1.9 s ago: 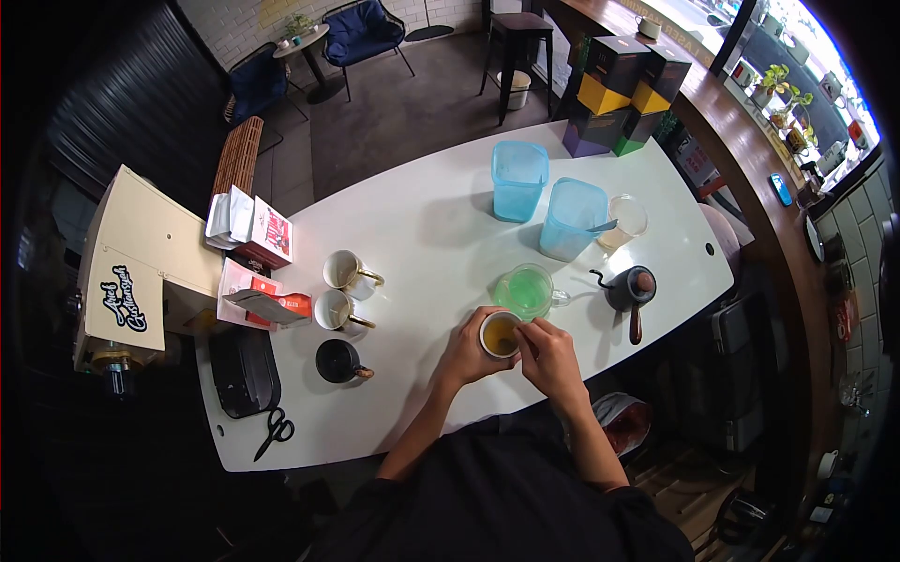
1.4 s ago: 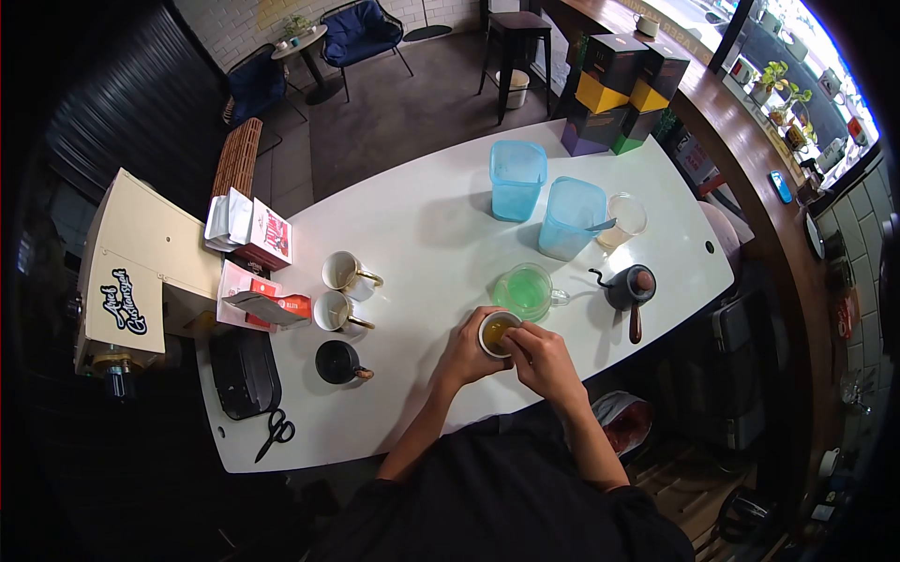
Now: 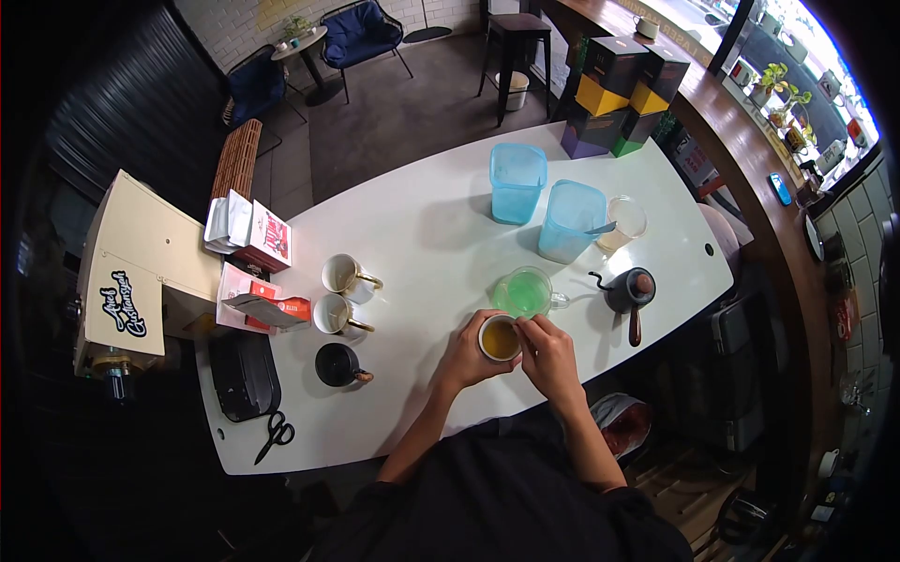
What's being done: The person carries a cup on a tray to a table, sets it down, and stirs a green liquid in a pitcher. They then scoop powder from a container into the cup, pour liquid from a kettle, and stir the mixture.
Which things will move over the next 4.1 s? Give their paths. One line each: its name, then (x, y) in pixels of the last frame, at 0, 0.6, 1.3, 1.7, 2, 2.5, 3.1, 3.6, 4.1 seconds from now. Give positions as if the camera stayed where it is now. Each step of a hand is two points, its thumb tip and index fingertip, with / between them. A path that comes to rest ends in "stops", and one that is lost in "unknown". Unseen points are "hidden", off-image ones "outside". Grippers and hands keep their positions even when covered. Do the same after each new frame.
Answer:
metal spoon: (516, 327) (515, 329) (508, 329) (511, 333) (500, 339) (525, 330) (537, 327) (545, 299) (536, 300)
right hand: (518, 330)/(517, 323) (518, 332)/(517, 325) (514, 335)/(509, 326) (516, 338)/(513, 328) (507, 343)/(502, 333) (550, 327)/(545, 320) (582, 319)/(572, 317) (574, 300)/(569, 298) (547, 300)/(545, 298)

